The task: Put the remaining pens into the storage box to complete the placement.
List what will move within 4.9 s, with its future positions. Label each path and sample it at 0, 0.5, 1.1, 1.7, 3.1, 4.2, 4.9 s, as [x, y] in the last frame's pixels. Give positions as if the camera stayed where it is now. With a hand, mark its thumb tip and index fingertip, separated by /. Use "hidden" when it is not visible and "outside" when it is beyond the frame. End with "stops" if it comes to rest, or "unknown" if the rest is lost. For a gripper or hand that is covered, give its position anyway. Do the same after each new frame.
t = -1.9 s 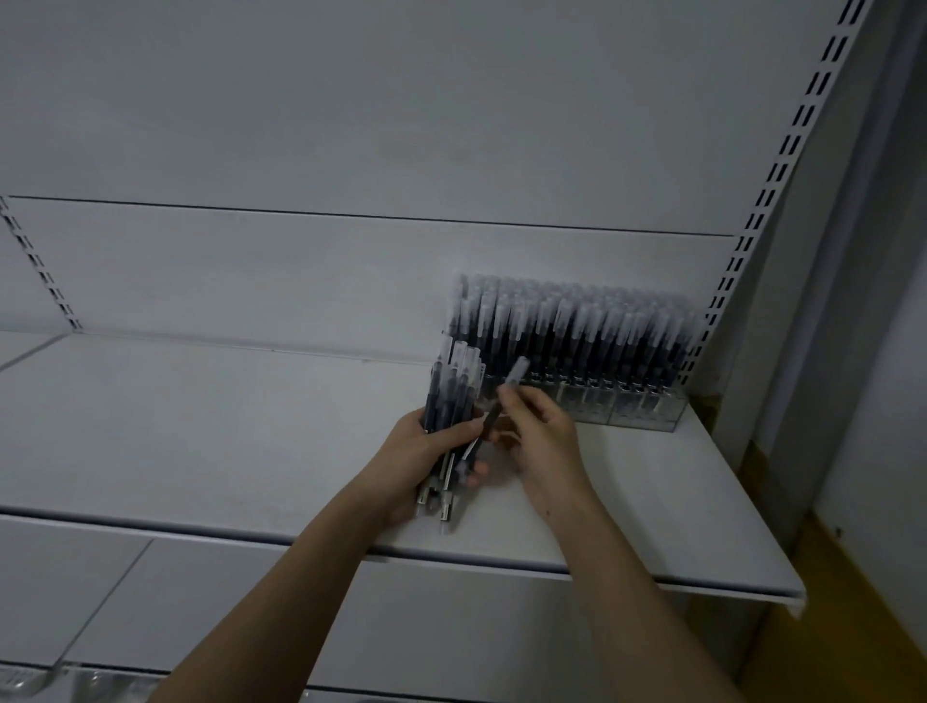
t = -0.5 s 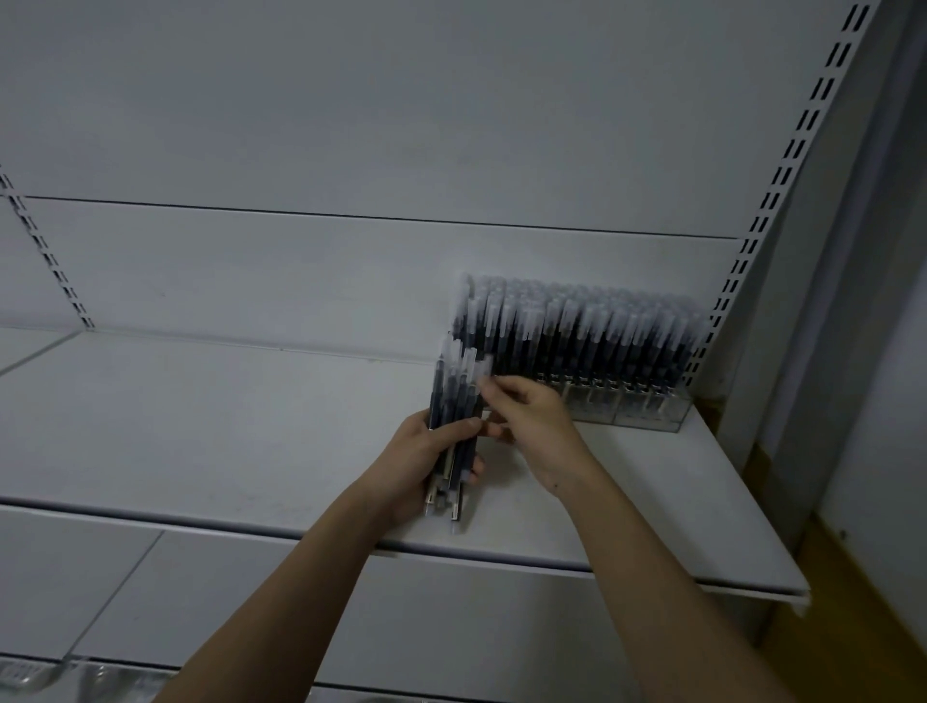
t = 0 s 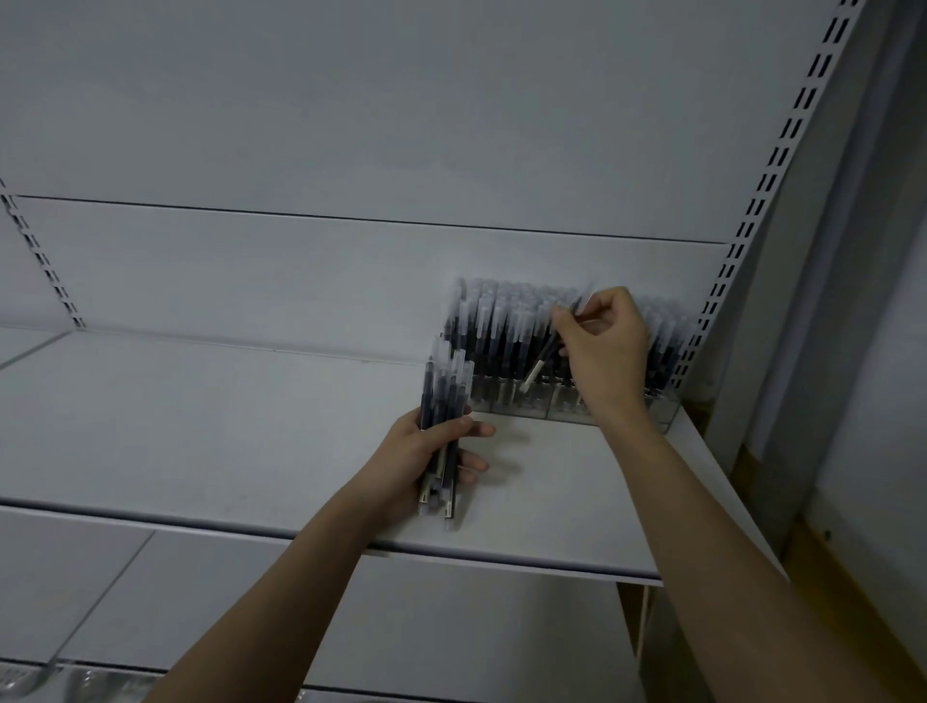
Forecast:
bunch of black pens: [443, 426] [443, 426] [462, 420] [495, 422] stops
black pen with clear cap: hidden hidden hidden hidden [515, 434] [569, 357] hidden
left hand: [471, 420]/[473, 415] [472, 421]/[472, 414] [488, 409]/[501, 408] [527, 426]/[533, 419] [527, 431]/[540, 420] [517, 424]/[530, 432] [523, 423]/[534, 420]
right hand: [556, 307]/[583, 316] [543, 303]/[562, 314] [518, 372]/[518, 377] [594, 312]/[603, 303] [519, 393]/[530, 377] [581, 335]/[578, 320] [622, 305]/[632, 287]

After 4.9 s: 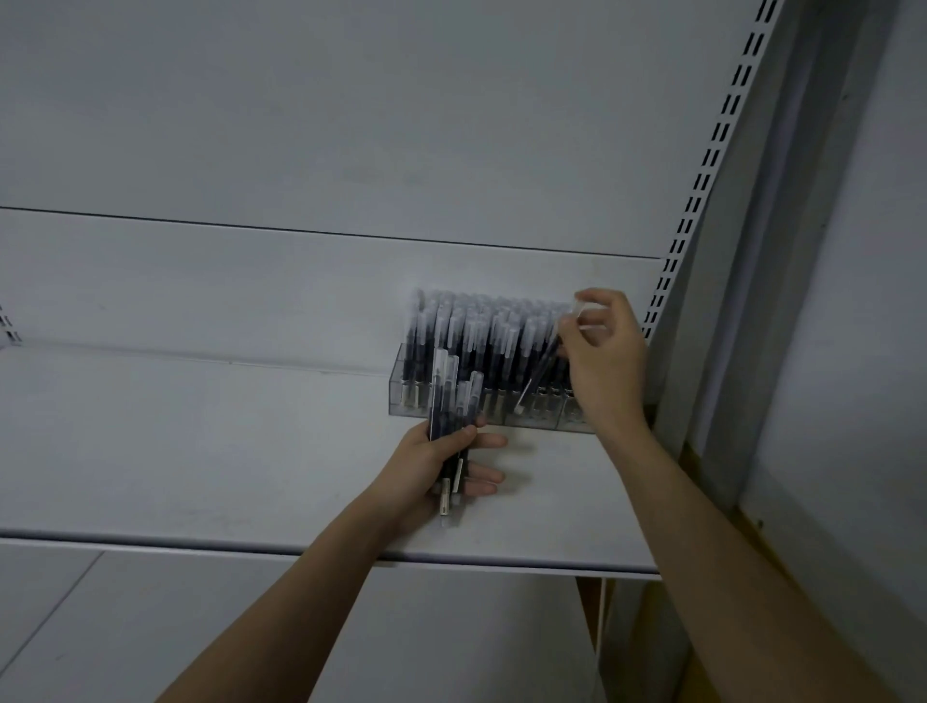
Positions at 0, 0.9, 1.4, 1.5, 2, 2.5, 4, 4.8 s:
bunch of black pens: [453, 431] [455, 428] [451, 430] [451, 431] [450, 429] [468, 431] [510, 420] [513, 417]
black pen with clear cap: [546, 361] [535, 378] hidden hidden hidden hidden hidden hidden
black pen with clear cap: hidden hidden [509, 402] [532, 384] [561, 347] hidden hidden hidden
black pen with clear cap: hidden hidden hidden hidden hidden hidden [525, 442] [596, 343]
left hand: [478, 428]/[489, 425] [481, 429]/[490, 426] [481, 429]/[492, 425] [481, 429]/[488, 427] [479, 431]/[489, 428] [497, 426]/[510, 421] [534, 418]/[542, 403] [526, 425]/[544, 422]
right hand: [567, 314]/[576, 297] [533, 353]/[537, 336] [523, 367]/[531, 346] [549, 342]/[565, 322] [570, 313]/[576, 294] [517, 370]/[517, 347] [528, 381]/[534, 369] [615, 299]/[613, 294]

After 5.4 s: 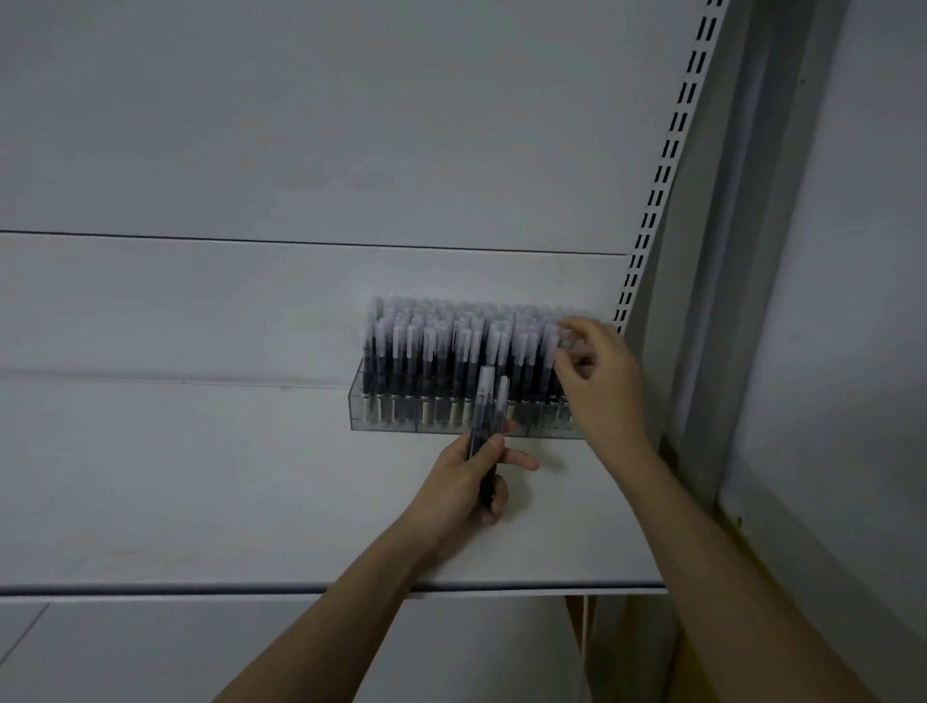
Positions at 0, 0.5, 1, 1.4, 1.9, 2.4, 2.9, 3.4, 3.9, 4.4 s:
black pen with clear cap: hidden [539, 407] [575, 356] [562, 384] hidden hidden hidden hidden hidden hidden
black pen with clear cap: hidden hidden [497, 421] [501, 421] [513, 426] [590, 359] [582, 383] hidden hidden hidden
black pen with clear cap: hidden hidden hidden hidden hidden [485, 419] [494, 422] [557, 397] [598, 355] [585, 383]
left hand: [501, 435]/[517, 429] [508, 437]/[524, 437] [496, 439]/[518, 434] [499, 439]/[522, 438] [506, 440]/[533, 443] [485, 419]/[519, 453] [489, 434]/[518, 448] [525, 468]/[530, 440] [568, 516]/[551, 469] [565, 515]/[549, 470]
right hand: [558, 349]/[555, 329] [553, 367]/[568, 348] [584, 311]/[594, 294] [558, 362]/[568, 336] [525, 404]/[528, 376] [609, 319]/[622, 288] [583, 362]/[591, 333] [578, 358]/[592, 336] [612, 314]/[616, 300] [589, 359]/[591, 347]

